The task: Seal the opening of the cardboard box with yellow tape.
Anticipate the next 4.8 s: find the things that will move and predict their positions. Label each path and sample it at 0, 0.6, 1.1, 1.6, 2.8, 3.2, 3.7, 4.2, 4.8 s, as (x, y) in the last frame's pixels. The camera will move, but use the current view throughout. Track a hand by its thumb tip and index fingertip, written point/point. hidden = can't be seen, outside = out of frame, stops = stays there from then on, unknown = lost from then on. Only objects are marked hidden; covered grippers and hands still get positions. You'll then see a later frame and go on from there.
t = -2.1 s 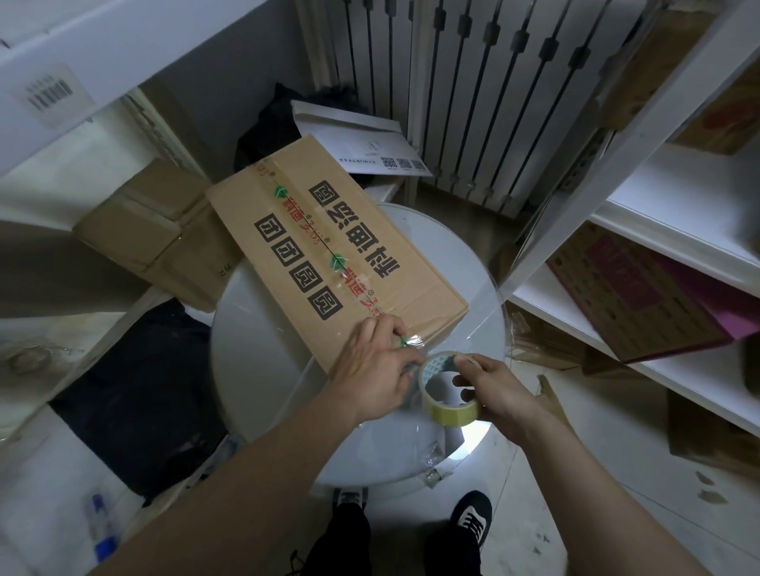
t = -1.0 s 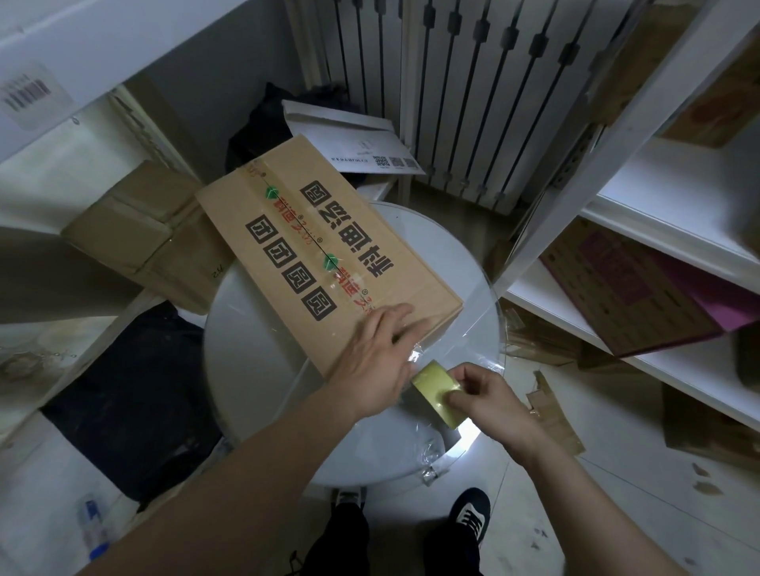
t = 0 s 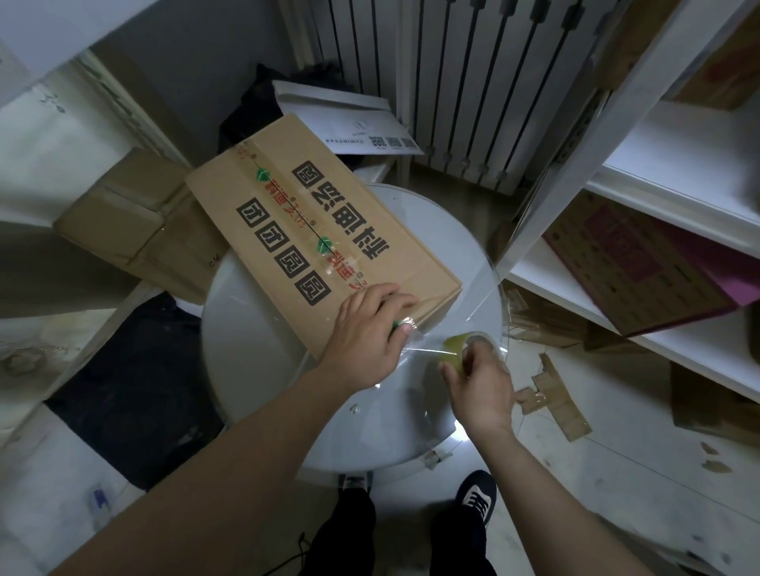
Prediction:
brown cardboard box with black Chinese lettering: (316, 239) (318, 242) (318, 241) (319, 239) (319, 240) (320, 240) (321, 241) (323, 238) (360, 248)
roll of yellow tape: (465, 356) (467, 331) (463, 324) (466, 325) (441, 341) (436, 347) (437, 353) (439, 345) (492, 357)
left hand: (407, 326)/(411, 300) (425, 356)/(417, 336) (416, 336)/(408, 337) (432, 338)/(423, 316) (447, 372)/(428, 331) (391, 310)/(390, 272) (418, 310)/(408, 260) (425, 313)/(412, 258) (471, 321)/(453, 263)
right hand: (447, 360)/(465, 365) (438, 338)/(461, 351) (431, 336)/(454, 347) (439, 331)/(464, 345) (418, 335)/(438, 319) (417, 339)/(438, 351) (415, 310)/(419, 336) (420, 323)/(428, 337) (477, 335)/(480, 353)

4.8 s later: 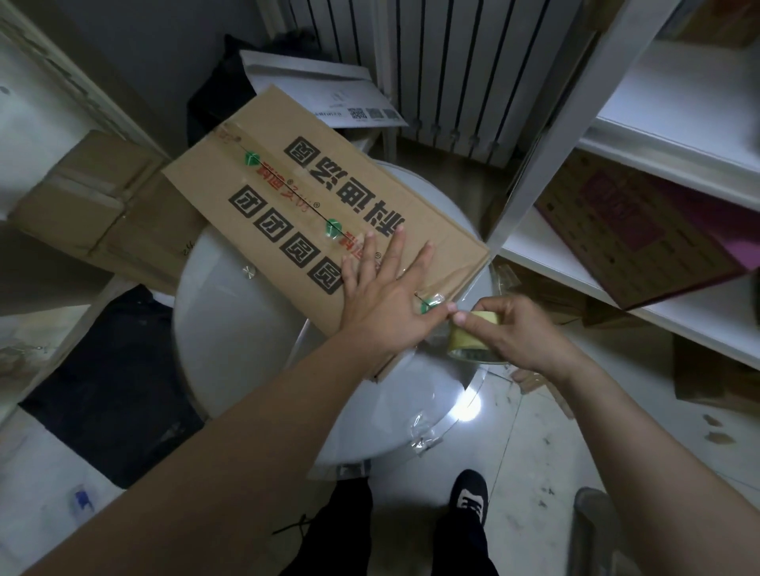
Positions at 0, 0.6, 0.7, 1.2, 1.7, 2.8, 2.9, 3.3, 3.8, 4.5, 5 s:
brown cardboard box with black Chinese lettering: (325, 223) (367, 234) (367, 234) (368, 231) (364, 233) (338, 233) (319, 233) (303, 230) (302, 230) (307, 234) (307, 236)
roll of yellow tape: (475, 337) (507, 333) (511, 323) (501, 352) (506, 355) (496, 360) (488, 362) (464, 351) (463, 338) (460, 347) (464, 353)
left hand: (452, 299)/(431, 236) (494, 291)/(467, 234) (493, 290)/(469, 233) (494, 294)/(467, 234) (496, 304)/(466, 235) (471, 313)/(439, 238) (453, 313)/(420, 239) (439, 320)/(441, 319) (452, 316)/(439, 315) (453, 302)/(447, 303) (453, 306)/(448, 309)
right hand: (456, 313)/(463, 334) (494, 296)/(504, 324) (496, 287)/(505, 313) (508, 314)/(502, 344) (494, 321)/(499, 341) (498, 319)/(481, 326) (476, 323)/(465, 314) (436, 333)/(439, 329) (440, 320)/(445, 321) (455, 315)/(457, 322) (457, 322)/(460, 331)

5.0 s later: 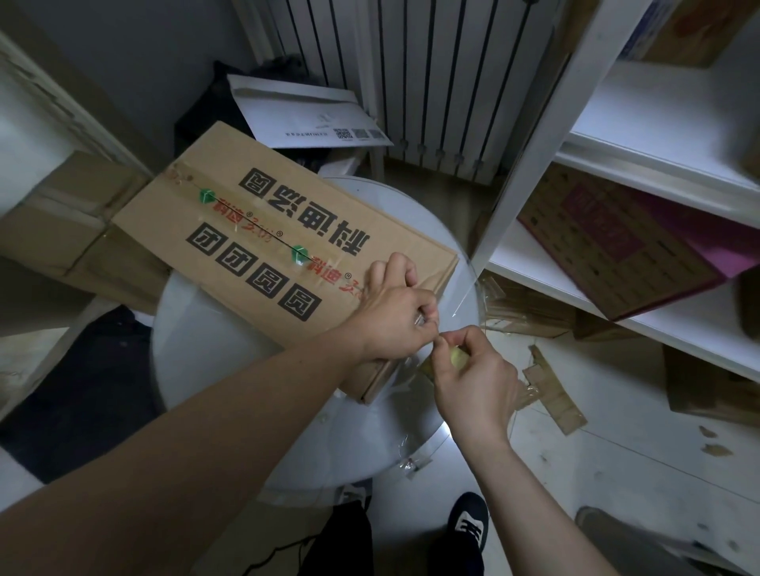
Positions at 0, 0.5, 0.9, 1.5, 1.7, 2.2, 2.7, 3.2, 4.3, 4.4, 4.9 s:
brown cardboard box with black Chinese lettering: (287, 251) (285, 251) (286, 249) (286, 247) (285, 247) (283, 241) (284, 238) (283, 237) (279, 246) (279, 244) (274, 240)
roll of yellow tape: (449, 367) (467, 360) (466, 350) (465, 346) (459, 353) (464, 340) (475, 334) (477, 344) (462, 356) (457, 355) (446, 361)
left hand: (437, 319)/(433, 322) (438, 299)/(454, 280) (445, 320)/(477, 282) (441, 308)/(467, 276) (439, 308)/(461, 272) (442, 303)/(450, 306) (448, 300)/(450, 309) (448, 296)/(447, 303) (429, 320)/(424, 246) (438, 318)/(429, 244) (421, 305)/(415, 232)
right hand: (441, 335)/(445, 344) (448, 331)/(449, 331) (451, 324)/(448, 328) (451, 310)/(448, 318) (449, 307)/(447, 316) (449, 300)/(453, 310) (439, 312)/(456, 316) (450, 306)/(454, 312) (429, 328)/(437, 330) (426, 324)/(434, 329) (431, 318)/(433, 332)

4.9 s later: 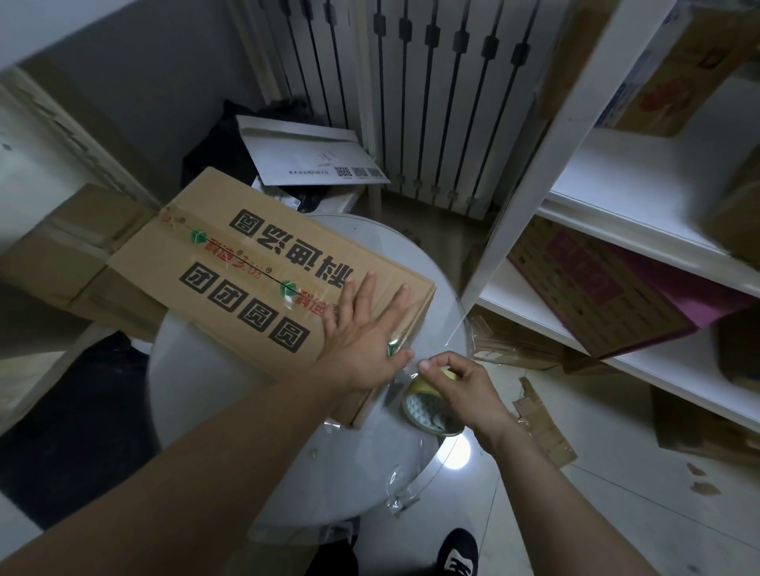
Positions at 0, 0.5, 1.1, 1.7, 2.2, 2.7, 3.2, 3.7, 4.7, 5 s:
brown cardboard box with black Chinese lettering: (274, 284) (244, 284) (241, 287) (245, 289) (245, 291) (241, 291) (235, 289) (236, 289) (245, 289) (251, 288)
roll of yellow tape: (433, 403) (405, 401) (401, 421) (397, 420) (395, 432) (415, 430) (410, 396) (400, 391) (433, 416) (430, 413)
left hand: (411, 348)/(406, 279) (379, 358)/(367, 278) (377, 359)/(350, 277) (378, 349)/(352, 282) (383, 356)/(356, 284) (396, 331)/(357, 275) (386, 357)/(390, 366) (387, 348)/(386, 345) (392, 351)/(374, 276) (392, 363)/(364, 275)
right hand: (420, 361)/(422, 374) (387, 373)/(392, 377) (370, 373)/(388, 385) (377, 361)/(384, 384) (387, 376)/(391, 390) (399, 376)/(404, 391) (397, 357)/(398, 364) (396, 346)/(400, 352) (421, 363)/(426, 372) (415, 365)/(419, 377)

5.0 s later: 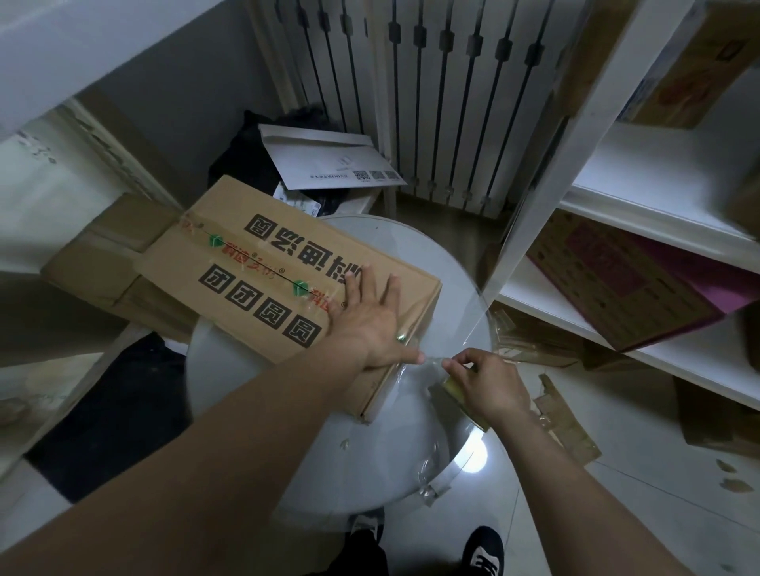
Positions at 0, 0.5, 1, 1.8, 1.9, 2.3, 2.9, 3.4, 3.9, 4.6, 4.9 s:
brown cardboard box with black Chinese lettering: (289, 284) (287, 289) (282, 331) (266, 321) (264, 320) (268, 320) (256, 322) stops
roll of yellow tape: (461, 400) (460, 375) (461, 367) (439, 346) (438, 346) (439, 349) (461, 343) (446, 326) (461, 328) (459, 332) (456, 332)
left hand: (424, 352)/(393, 269) (423, 344)/(395, 271) (446, 328)/(391, 268) (397, 336)/(394, 289) (403, 330)/(402, 284) (408, 363)/(433, 291) (410, 312)/(439, 292) (406, 305)/(438, 299) (433, 308)/(440, 306) (445, 300)/(441, 302) (434, 299)/(436, 301)
right hand: (444, 355)/(448, 367) (447, 346)/(446, 352) (468, 352)/(452, 348) (452, 345)/(431, 326) (453, 344)/(430, 327) (445, 344)/(427, 334) (447, 308)/(441, 315) (432, 300)/(425, 303) (447, 313)/(442, 290) (451, 308)/(444, 306) (437, 302)/(438, 306)

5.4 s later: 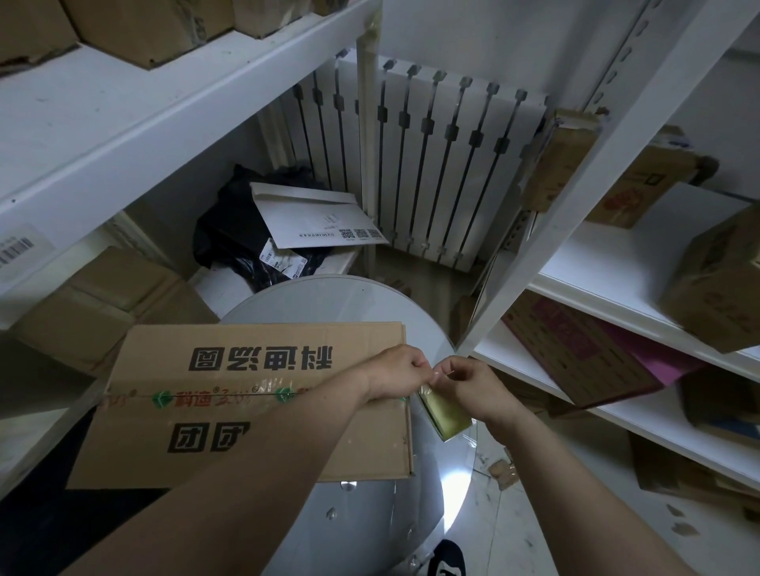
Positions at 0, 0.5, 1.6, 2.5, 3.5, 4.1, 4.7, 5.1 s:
brown cardboard box with black Chinese lettering: (252, 398) (257, 400) (261, 404) (260, 403) (266, 400) (274, 398) (283, 411) (281, 415)
roll of yellow tape: (445, 409) (443, 422) (483, 423) (442, 411) (427, 356) (415, 352) (419, 354) hidden
left hand: (433, 371)/(428, 380) (428, 374)/(424, 388) (403, 411)/(417, 408) (392, 397)/(430, 379) (348, 364)/(326, 312) (358, 336)/(347, 296) (404, 343)/(391, 301) (446, 360)/(444, 334)
right hand: (430, 375)/(433, 384) (430, 391)/(429, 387) (475, 383)/(467, 388) (445, 397)/(431, 371) (435, 370)/(430, 332) (412, 385)/(406, 360) (463, 388)/(469, 362) (461, 398)/(470, 372)

